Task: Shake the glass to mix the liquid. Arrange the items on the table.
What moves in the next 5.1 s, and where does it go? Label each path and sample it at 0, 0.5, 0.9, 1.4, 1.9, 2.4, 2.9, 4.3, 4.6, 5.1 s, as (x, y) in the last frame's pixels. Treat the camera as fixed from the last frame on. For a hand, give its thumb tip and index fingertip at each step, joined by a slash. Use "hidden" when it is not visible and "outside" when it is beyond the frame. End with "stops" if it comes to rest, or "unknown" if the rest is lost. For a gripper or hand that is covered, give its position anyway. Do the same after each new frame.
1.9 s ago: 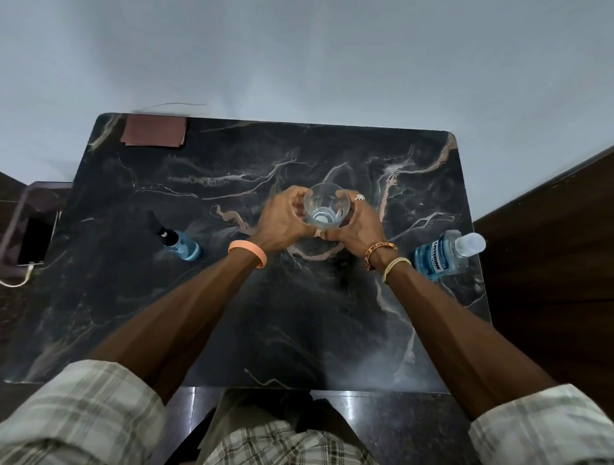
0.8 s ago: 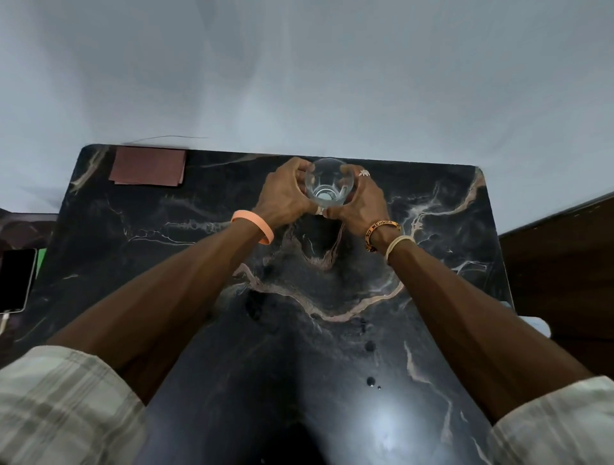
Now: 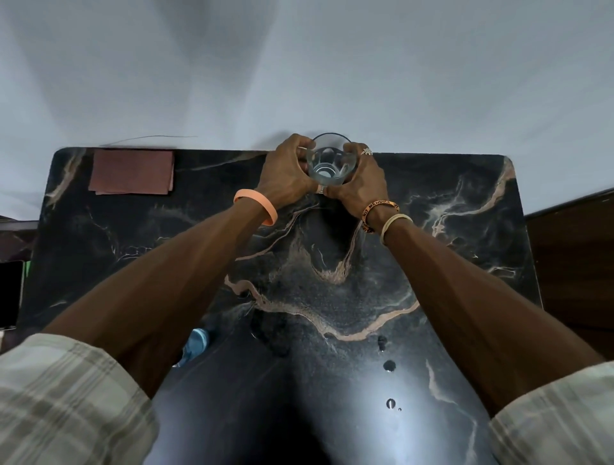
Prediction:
blue mouthwash bottle: (554, 365) (554, 365) (554, 365) (554, 365) (554, 365) (541, 366) (532, 353) (503, 185) (488, 166) (482, 161)
left hand: (327, 191)/(311, 151) (309, 199)/(290, 165) (347, 250)/(351, 226) (450, 360)/(456, 329) (505, 378)/(529, 323) (508, 383)/(544, 342) (502, 369)/(531, 333) (485, 210)/(495, 165) (471, 189)/(476, 145) (461, 189)/(470, 147)
right hand: (316, 188)/(344, 151) (335, 204)/(373, 153) (379, 258)/(414, 212) (466, 396)/(476, 372) (522, 387)/(571, 362) (514, 370)/(547, 351) (512, 364)/(528, 353) (491, 196)/(503, 193) (476, 175)/(487, 175) (468, 174)/(485, 172)

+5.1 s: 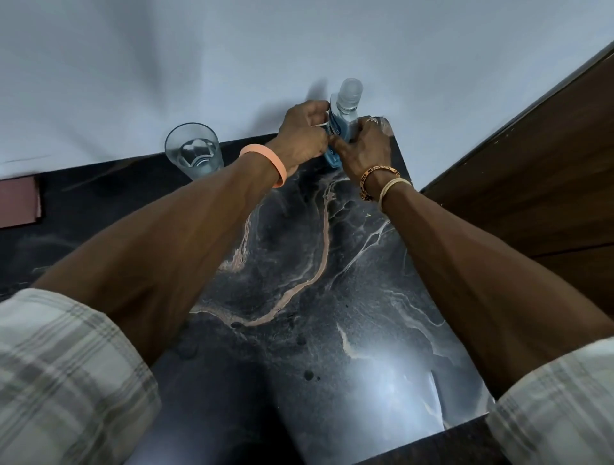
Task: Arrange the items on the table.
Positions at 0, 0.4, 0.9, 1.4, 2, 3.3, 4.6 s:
small blue pump bottle: (60, 376) (60, 376) (60, 376) (60, 376) (60, 376) (72, 229) (76, 151)
left hand: (323, 151)/(326, 111) (320, 189)/(322, 154) (259, 266)/(258, 230) (141, 366)/(130, 337) (59, 431)/(34, 414) (85, 265)/(66, 236) (83, 179)/(69, 157)
right hand: (329, 136)/(348, 132) (345, 175)/(379, 140) (285, 252)/(301, 206) (152, 347)/(154, 293) (54, 420)/(56, 373) (51, 256)/(72, 226) (77, 180)/(84, 153)

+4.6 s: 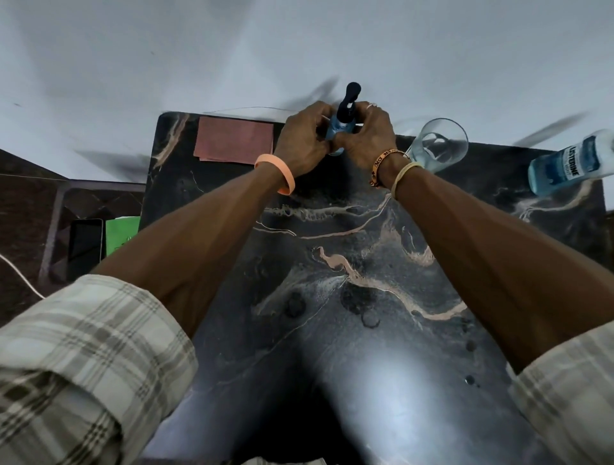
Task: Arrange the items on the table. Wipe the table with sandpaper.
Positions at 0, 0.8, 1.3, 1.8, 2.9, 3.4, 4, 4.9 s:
folded reddish sandpaper: (234, 140) (234, 140) (234, 140) (234, 140) (234, 140) (247, 144) (373, 353) outside
left hand: (340, 145)/(333, 122) (338, 145)/(330, 125) (337, 149)/(329, 127) (332, 150)/(327, 128) (220, 151)/(200, 148) (225, 150)/(218, 160) (375, 342)/(355, 337) outside
right hand: (333, 144)/(340, 120) (335, 140)/(339, 122) (334, 141)/(339, 121) (333, 140)/(340, 121) (237, 173)/(244, 144) (251, 175)/(259, 140) (387, 357)/(383, 346) outside

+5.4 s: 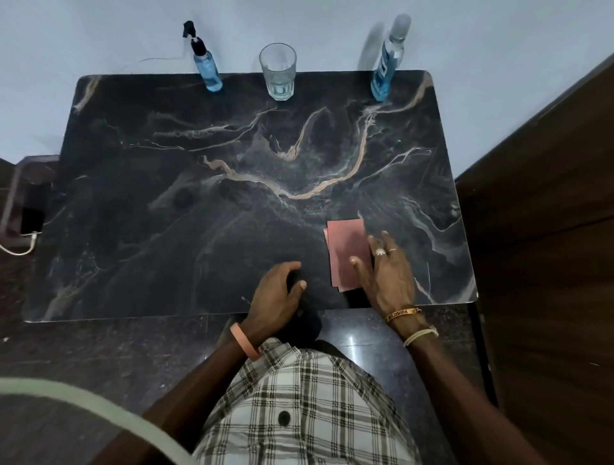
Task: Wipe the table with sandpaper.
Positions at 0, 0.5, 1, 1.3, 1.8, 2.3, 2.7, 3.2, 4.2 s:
folded reddish sandpaper: (347, 253) (306, 250) (366, 208) (308, 216) (351, 213) (309, 242) (291, 234) (254, 218) (181, 154)
left hand: (301, 280)/(298, 261) (287, 289)/(285, 273) (289, 273)/(288, 257) (288, 241)/(295, 232) (300, 231)/(299, 212) (283, 236)/(292, 224) (262, 237)/(269, 226) (229, 229)/(236, 220) (129, 206)/(135, 195)
right hand: (353, 255)/(372, 234) (303, 269)/(304, 249) (345, 217)/(365, 200) (310, 232)/(311, 210) (329, 220)/(344, 199) (283, 268)/(284, 243) (273, 257)/(269, 233) (233, 247)/(233, 223) (162, 176)/(173, 154)

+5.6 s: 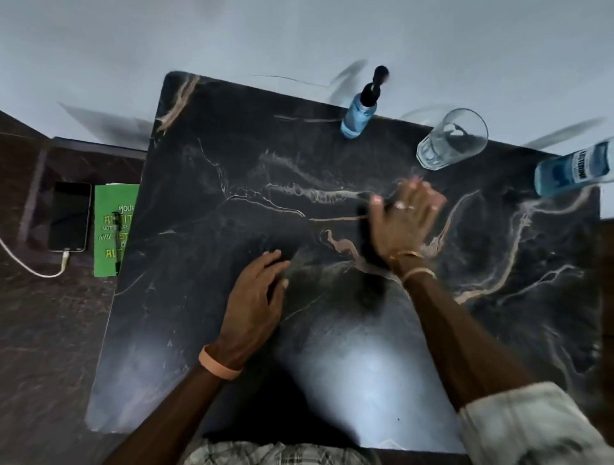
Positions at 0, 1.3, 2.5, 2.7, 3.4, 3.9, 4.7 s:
folded reddish sandpaper: (414, 204) (436, 324) (243, 178) (299, 154) (304, 278) (265, 303) (222, 292)
left hand: (284, 283)/(284, 261) (432, 368)/(419, 330) (227, 234)/(221, 208) (233, 222)/(231, 198) (302, 307)/(291, 274) (278, 344)/(250, 315) (213, 329)/(193, 299)
right hand: (374, 198)/(407, 183) (412, 366)/(418, 320) (236, 214)/(225, 179) (276, 175)/(287, 142) (302, 316)/(296, 279) (283, 332)/(254, 310) (231, 336)/(211, 299)

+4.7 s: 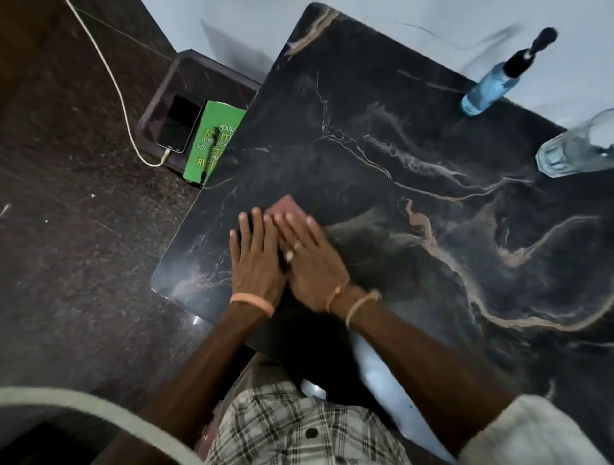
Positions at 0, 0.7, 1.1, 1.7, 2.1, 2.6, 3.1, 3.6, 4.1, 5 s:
folded reddish sandpaper: (290, 220) (395, 349) (390, 333) (248, 238) (403, 340) (342, 321) (423, 359) (230, 236) (410, 340) outside
left hand: (272, 249)/(263, 217) (366, 331)/(362, 300) (361, 338)/(353, 310) (241, 257)/(229, 240) (343, 352)/(337, 350) (307, 309)/(302, 285) (368, 347)/(365, 321) (193, 277)/(182, 264) (344, 352)/(343, 330) (492, 426)/(501, 393)
right hand: (284, 261)/(278, 222) (390, 382)/(383, 348) (359, 363)/(367, 321) (238, 268)/(225, 228) (379, 387)/(391, 336) (314, 365)/(314, 318) (374, 374)/(409, 341) (218, 276)/(211, 233) (381, 369)/(399, 332) (591, 463)/outside

